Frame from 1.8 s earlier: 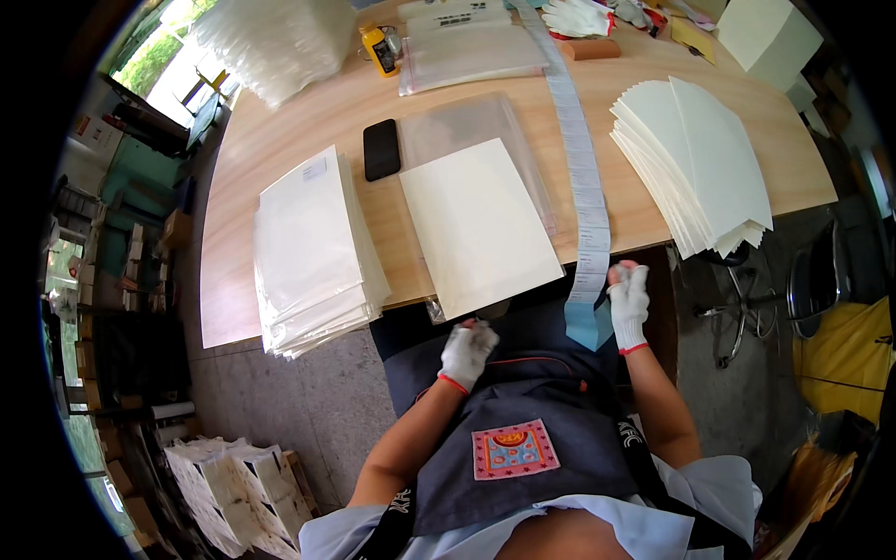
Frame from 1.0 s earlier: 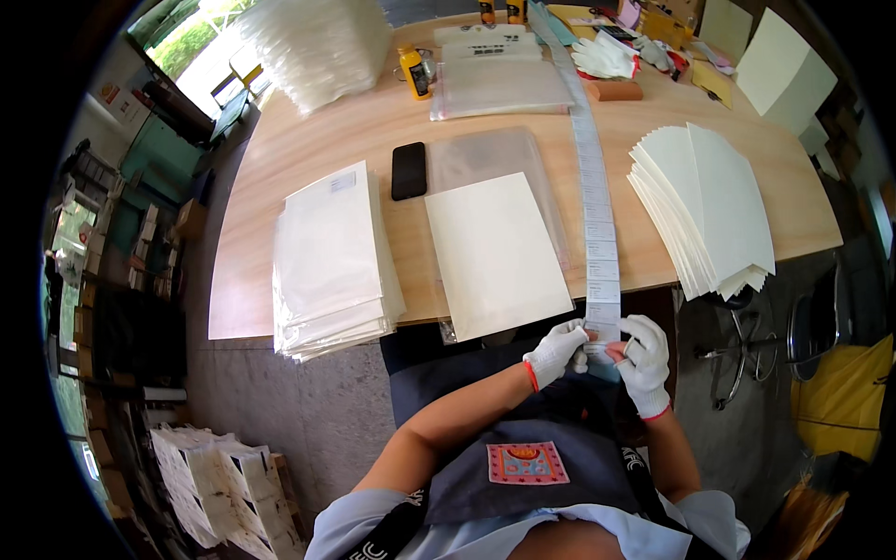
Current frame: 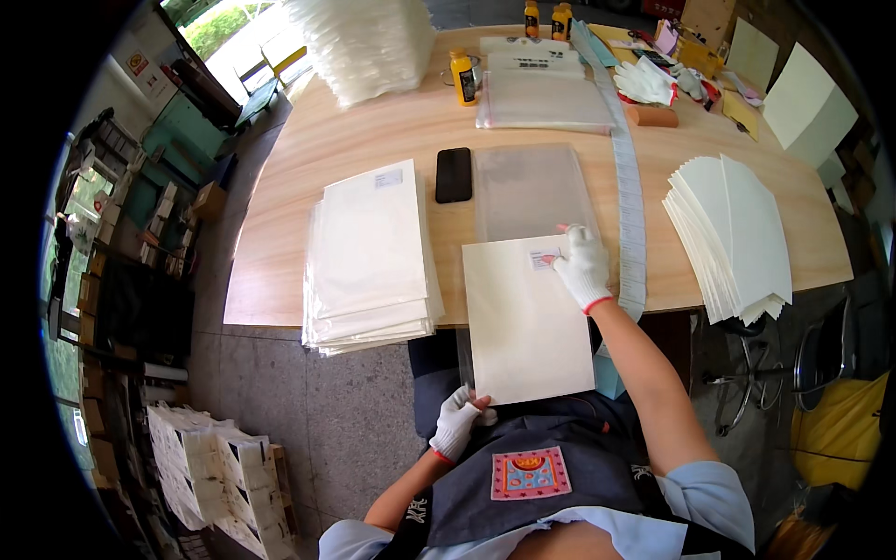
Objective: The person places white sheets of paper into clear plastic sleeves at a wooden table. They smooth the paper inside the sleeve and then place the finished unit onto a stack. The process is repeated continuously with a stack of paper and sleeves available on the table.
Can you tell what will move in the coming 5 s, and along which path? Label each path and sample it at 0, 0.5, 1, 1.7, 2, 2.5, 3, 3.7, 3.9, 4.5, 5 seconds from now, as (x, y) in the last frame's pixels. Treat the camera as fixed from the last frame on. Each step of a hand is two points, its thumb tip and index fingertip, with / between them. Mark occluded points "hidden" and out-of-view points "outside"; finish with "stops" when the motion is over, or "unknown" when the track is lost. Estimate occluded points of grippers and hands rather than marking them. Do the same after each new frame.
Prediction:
white sheet in clear sleeve: (526, 321) (493, 289) (366, 250) (366, 258) stops
white paper sheet: (756, 228) (756, 228) (756, 228) (747, 234) (748, 235) (765, 232) (599, 309) (589, 292) (586, 294) (550, 242) (549, 244)
clear plastic sleeve: hidden hidden (539, 217) (539, 217) (539, 217) (544, 214) (538, 216) (533, 219) (539, 224) (548, 242) (547, 244)
small printed label: (545, 259) (461, 226) (372, 196) stops
left hand: (485, 395)/(483, 395) (448, 356)/(442, 335) (340, 314)/(329, 290) (358, 299)/(347, 262) (500, 310)/(504, 279) (518, 273)/(521, 258) (498, 255)/(504, 244) (544, 271)/(545, 263) (560, 323)/(561, 317) (512, 337)/(516, 344) (507, 334)/(512, 340)
right hand: (556, 250)/(567, 243) (555, 335)/(560, 342) (450, 281)/(459, 287) (778, 289)/(770, 295) (781, 294)/(776, 295) (784, 289)/(780, 282) (667, 343)/(656, 331) (648, 338)/(639, 337) (636, 344)/(629, 341) (546, 353)/(546, 347) (518, 342)/(523, 333)

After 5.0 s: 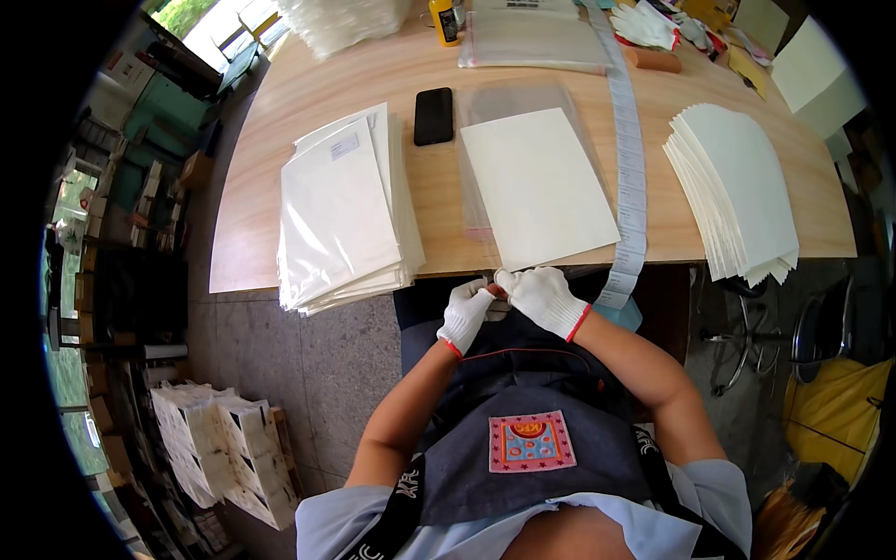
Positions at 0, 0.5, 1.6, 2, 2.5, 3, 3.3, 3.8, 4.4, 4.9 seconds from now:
white paper sheet: (539, 186) (536, 208) (524, 213) (524, 213) (514, 215) (520, 262) (516, 255) (339, 200) (341, 207) (341, 207)
clear plastic sleeve: (538, 186) (537, 207) (524, 213) (524, 213) (514, 215) (520, 262) (516, 255) (339, 200) (341, 207) (341, 207)
long blue strip of labels: (629, 147) (629, 147) (629, 147) (656, 185) (641, 143) stops
small printed label: hidden hidden hidden (629, 325) (558, 285) (547, 200) (548, 198) (354, 141) stops
left hand: (494, 283)/(501, 289) (472, 307)/(471, 307) (531, 306)/(536, 303) (615, 302)/(617, 304) (472, 293)/(475, 293) (471, 338)/(475, 334) (453, 316)/(457, 304) (304, 290)/(297, 267) (310, 270)/(280, 260) (501, 247)/(508, 218)
right hand: (506, 291)/(512, 281) (684, 356)/(688, 358) (622, 300)/(640, 279) (637, 329)/(645, 323) (578, 282)/(579, 277) (559, 192)/(567, 187) (576, 308)/(586, 311) (397, 236)/(416, 244) (764, 262)/(757, 269) (777, 241)/(773, 250)

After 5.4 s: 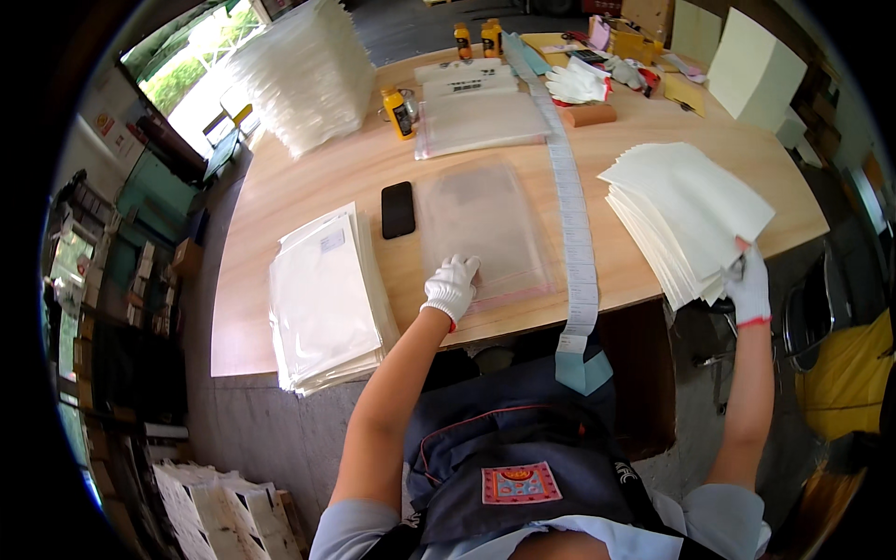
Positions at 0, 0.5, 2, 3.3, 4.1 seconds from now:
white paper sheet: (693, 204) (563, 329) (517, 299) (495, 284) (487, 289)
clear plastic sleeve: (484, 232) (481, 232) (489, 255) (496, 283) (487, 289)
left hand: (469, 286)/(473, 273) (459, 281)/(467, 267) (515, 365)/(520, 362) (457, 377)/(461, 384) (447, 357)/(442, 364)
right hand: (736, 241)/(732, 233) (635, 346)/(621, 335) (557, 356)/(546, 352) (674, 343)/(669, 346) (570, 316)/(579, 311)

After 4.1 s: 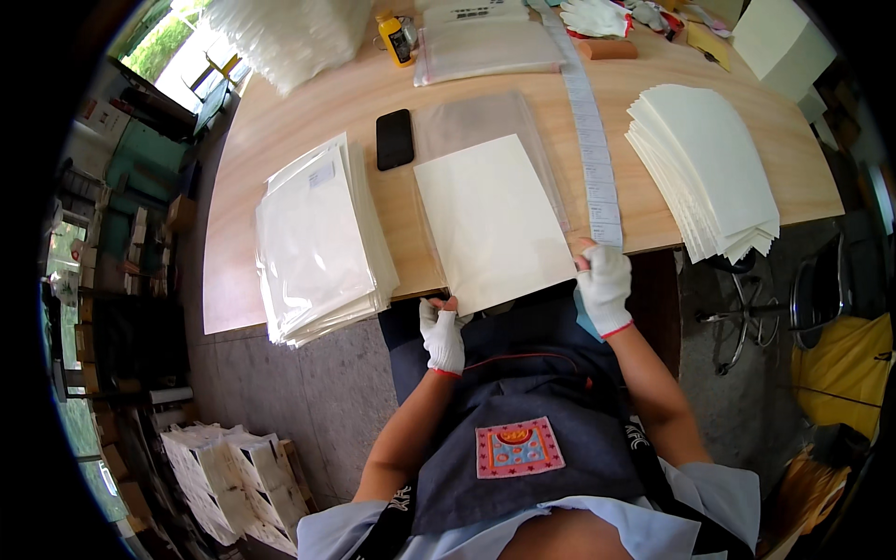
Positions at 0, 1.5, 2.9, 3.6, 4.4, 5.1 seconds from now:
white paper sheet: (493, 224) (492, 224) (328, 233) (313, 240) stops
clear plastic sleeve: (493, 224) (492, 224) (328, 233) (313, 240) stops
white paper sheet: hidden hidden (716, 163) (716, 163) (714, 178) (572, 246)
long blue strip of labels: (595, 161) (584, 161) (588, 130) stops
small printed label: hidden (586, 305) (336, 155) (322, 175) stops
left hand: (448, 298)/(442, 305) (571, 305)/(577, 307) (292, 333)/(288, 314) (310, 351)/(299, 348) (491, 247)/(493, 220) (447, 206)/(453, 196)
right hand: (583, 258)/(593, 254) (606, 314)/(617, 312) (421, 274)/(433, 284) (736, 241)/(726, 249) (755, 246)/(754, 243) (639, 297)/(629, 283)

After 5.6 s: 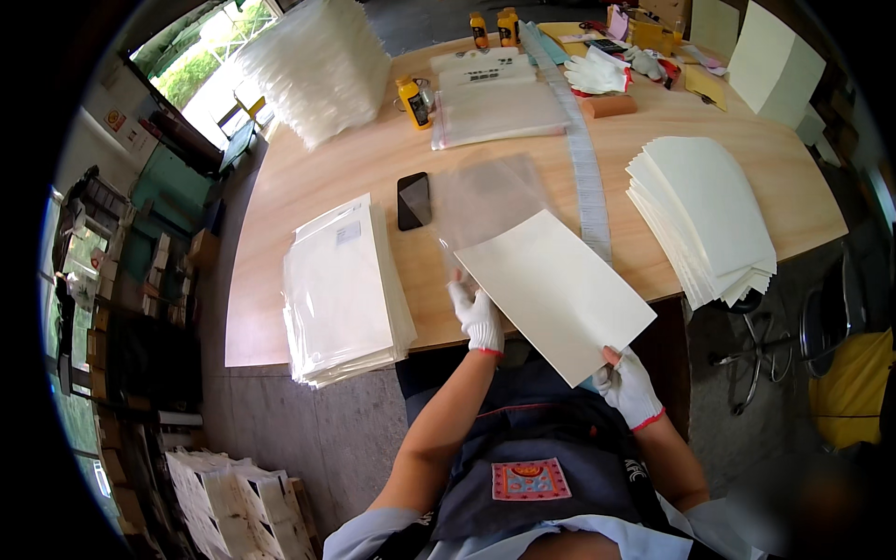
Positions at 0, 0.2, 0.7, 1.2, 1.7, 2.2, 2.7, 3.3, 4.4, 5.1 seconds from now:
white paper sheet: (554, 294) (551, 290) (510, 262) (513, 267) (509, 277) (513, 282) (508, 286) (507, 285) (506, 324) (327, 277)
clear plastic sleeve: (496, 228) (498, 231) (506, 260) (512, 268) (509, 277) (513, 282) (508, 286) (507, 285) (506, 324) (327, 277)
long blue strip of labels: (588, 182) (588, 182) (588, 182) (588, 182) (588, 182) (588, 182) (588, 182) (602, 231) (595, 194) (595, 194)
small printed label: hidden hidden hidden hidden hidden hidden hidden (616, 357) (515, 260) (339, 208)
left hand: (477, 278)/(463, 268) (506, 290)/(508, 289) (515, 355)/(521, 357) (485, 362)/(492, 368) (476, 369)/(482, 377) (487, 376)/(479, 374) (460, 360)/(459, 360) (603, 351)/(604, 353) (474, 398)/(479, 401) (290, 357)/(292, 343)
right hand: (607, 346)/(597, 342) (605, 337)/(596, 334) (571, 337)/(551, 333) (501, 369)/(505, 362) (659, 324)/(655, 322) (593, 354)/(593, 335) (611, 316)/(617, 312) (625, 373)/(633, 360) (523, 256)/(531, 247) (404, 313)/(424, 321)

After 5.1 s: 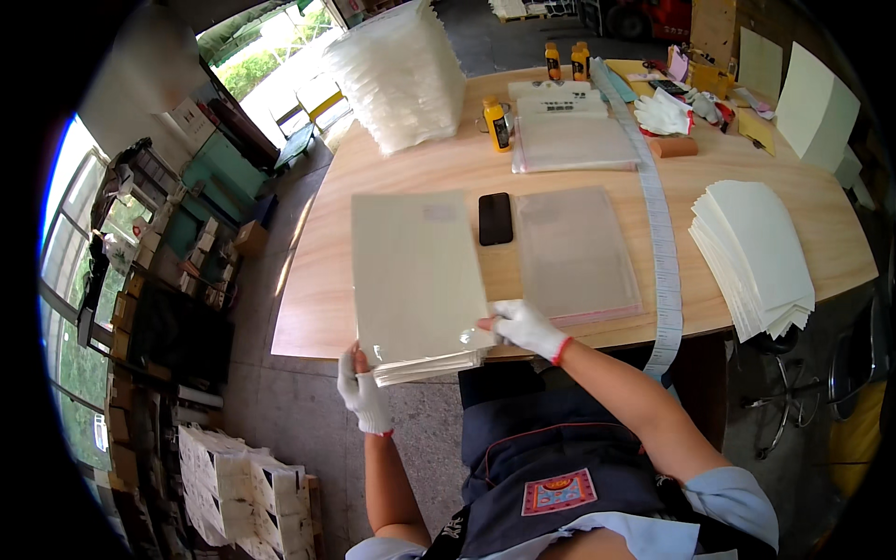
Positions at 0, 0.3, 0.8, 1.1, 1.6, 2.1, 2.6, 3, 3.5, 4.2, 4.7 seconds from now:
white paper sheet: (419, 277) (436, 270) stops
clear plastic sleeve: (419, 277) (436, 270) stops
white paper sheet: (763, 248) (763, 248) (763, 248) (768, 241) (697, 282) (648, 343) (644, 334) (636, 329) (592, 285) (591, 287) (587, 298)
clear plastic sleeve: (574, 255) (574, 255) (574, 255) (574, 255) (569, 250) (575, 251) (578, 248) (578, 263) (586, 281) (587, 288) (585, 301)
left hand: (359, 353)/(361, 340) (356, 374)/(344, 362) (482, 399)/(480, 380) (544, 352)/(550, 335) (550, 305)/(555, 289) (540, 297)/(549, 287) (546, 319)/(560, 301) (580, 321)/(595, 319) (587, 374)/(596, 374) (550, 374)/(554, 381) (536, 385)/(541, 393)
right hand: (480, 324)/(496, 334) (535, 328)/(535, 330) (770, 308)/(762, 316) (805, 283)/(797, 283) (757, 323)/(750, 314) (694, 382)/(683, 375) (682, 382)/(675, 379) (674, 388)/(668, 385) (633, 365)/(615, 361) (562, 383)/(565, 378) (677, 376)/(675, 380)

